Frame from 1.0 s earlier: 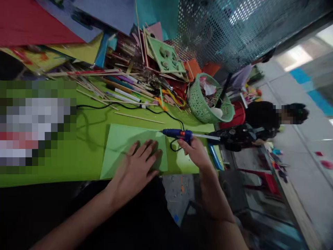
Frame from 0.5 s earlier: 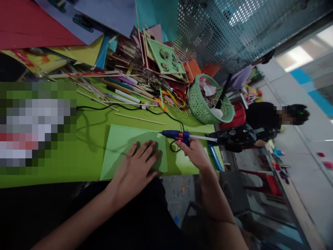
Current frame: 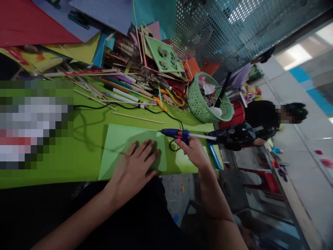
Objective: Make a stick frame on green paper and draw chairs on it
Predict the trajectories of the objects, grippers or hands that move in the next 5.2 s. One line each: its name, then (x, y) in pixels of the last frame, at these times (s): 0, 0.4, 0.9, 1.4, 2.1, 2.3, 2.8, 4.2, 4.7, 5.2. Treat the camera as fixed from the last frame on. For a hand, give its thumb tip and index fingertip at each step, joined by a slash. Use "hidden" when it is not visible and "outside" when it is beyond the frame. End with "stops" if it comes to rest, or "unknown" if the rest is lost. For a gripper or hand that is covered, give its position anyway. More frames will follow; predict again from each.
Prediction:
blue hot glue gun: (180, 134) (181, 135) (185, 135) (184, 135) (186, 135) (187, 136) (184, 136) (184, 136) (182, 136) (177, 135)
right hand: (175, 139)/(176, 143) (175, 140)/(177, 144) (179, 140)/(180, 145) (177, 139)/(180, 145) (180, 140)/(182, 147) (180, 140)/(182, 147) (178, 140)/(180, 146) (178, 141)/(179, 146) (176, 140)/(178, 146) (171, 140)/(172, 143)

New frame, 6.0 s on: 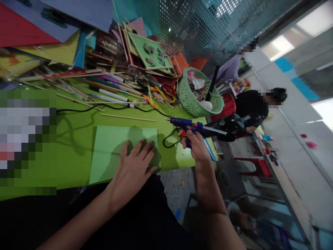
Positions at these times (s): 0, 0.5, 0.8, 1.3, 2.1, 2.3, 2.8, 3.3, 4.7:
thin wooden stick: (128, 117) (128, 117) (128, 117) (128, 117) (123, 118) (122, 117) (124, 127) (123, 130) (122, 129)
left hand: (151, 162)/(156, 150) (151, 161)/(156, 148) (150, 162)/(155, 149) (149, 162)/(155, 149) (128, 162)/(130, 145) (126, 162)/(129, 146) (127, 162)/(129, 146) (127, 163)/(129, 146) (127, 154)/(125, 134)
right hand: (185, 129)/(179, 135) (192, 128)/(192, 128) (189, 123)/(189, 123) (188, 123)/(187, 127) (144, 120)/(141, 120) (141, 118)/(140, 119) (144, 126)/(145, 127) (144, 129)/(145, 130) (145, 128)/(143, 130)

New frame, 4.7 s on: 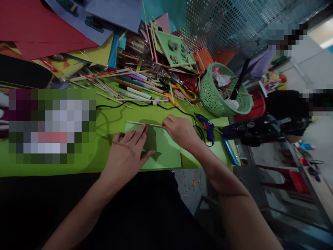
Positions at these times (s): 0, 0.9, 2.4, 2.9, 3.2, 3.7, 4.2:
left hand: (151, 147)/(148, 129) (150, 145)/(148, 126) (150, 143)/(147, 126) (148, 143)/(145, 126) (150, 144)/(149, 126) (151, 143)/(147, 126) (149, 142)/(142, 124)
right hand: (167, 125)/(164, 126) (171, 123)/(169, 124) (176, 135)/(170, 128) (175, 135)/(170, 127) (177, 135)/(171, 127) (173, 137)/(168, 128) (172, 138)/(168, 128)

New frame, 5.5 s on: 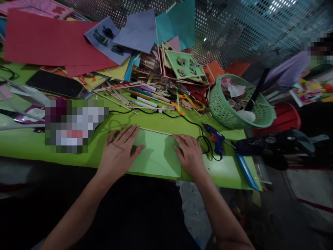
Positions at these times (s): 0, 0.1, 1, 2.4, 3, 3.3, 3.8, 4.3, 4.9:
thin wooden stick: (153, 131) (153, 131) (154, 131) (151, 132) (140, 135) (134, 140) (135, 141) stops
left hand: (142, 144)/(140, 127) (142, 144)/(141, 128) (137, 142)/(139, 126) (135, 170)/(147, 155) (152, 184)/(151, 162) (154, 188)/(160, 172) (135, 144)/(140, 134) (137, 123)/(142, 121) (135, 121)/(141, 118)
right hand: (175, 146)/(173, 135) (175, 145)/(173, 135) (176, 146)/(173, 135) (180, 172)/(177, 160) (168, 171)/(167, 154) (164, 158)/(164, 141) (173, 130)/(169, 118) (168, 111)/(165, 111) (182, 131)/(177, 130)

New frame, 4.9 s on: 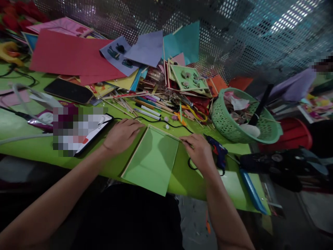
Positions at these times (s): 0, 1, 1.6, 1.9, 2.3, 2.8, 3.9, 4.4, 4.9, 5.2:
thin wooden stick: (166, 134) (165, 132) (166, 131) (166, 130) (166, 130) (167, 127) (176, 119) (167, 103) (161, 94) (166, 101)
orange-handled cutting pliers: (181, 117) (181, 117) (181, 117) (181, 117) (181, 117) (181, 117) (181, 117) (180, 112) (196, 87) (185, 93)
left hand: (138, 129)/(144, 126) (145, 132)/(148, 126) (146, 133)/(148, 126) (145, 132)/(148, 126) (145, 132)/(148, 126) (145, 130)/(147, 120) (171, 124)/(170, 127) (162, 104)/(161, 107) (158, 99)/(159, 102) (165, 104)/(163, 108)
right hand: (184, 141)/(179, 139) (184, 139)/(178, 138) (183, 136)/(180, 137) (181, 136)/(179, 136) (182, 135)/(179, 136) (183, 133)/(181, 134) (187, 117)/(183, 122) (177, 118)/(178, 116) (199, 100)/(194, 99) (185, 115)/(182, 108)

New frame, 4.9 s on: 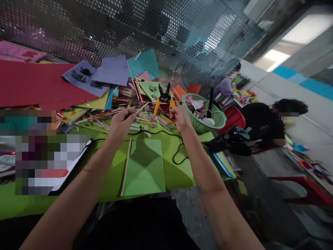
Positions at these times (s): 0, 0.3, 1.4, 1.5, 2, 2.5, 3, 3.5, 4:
thin wooden stick: (138, 110) (144, 115) (146, 121) (146, 122) (147, 123) (146, 124) (147, 125) (146, 125) (140, 120)
orange-handled cutting pliers: (164, 99) (157, 107) (153, 126) (153, 127) (153, 127) (152, 128) (153, 128) (153, 128) (160, 121)
left hand: (137, 114)/(137, 116) (144, 118)/(142, 121) (147, 122)/(147, 124) (147, 123)/(146, 125) (146, 125)/(147, 126) (145, 126)/(145, 126) (148, 126)/(147, 128) (147, 126)/(144, 130) (141, 117)/(141, 123)
right hand: (169, 109)/(165, 108) (161, 123)/(158, 118) (149, 137)/(149, 126) (149, 137)/(149, 126) (150, 136)/(150, 129) (150, 136)/(149, 130) (150, 137)/(148, 129) (150, 136)/(150, 132) (154, 126)/(159, 121)

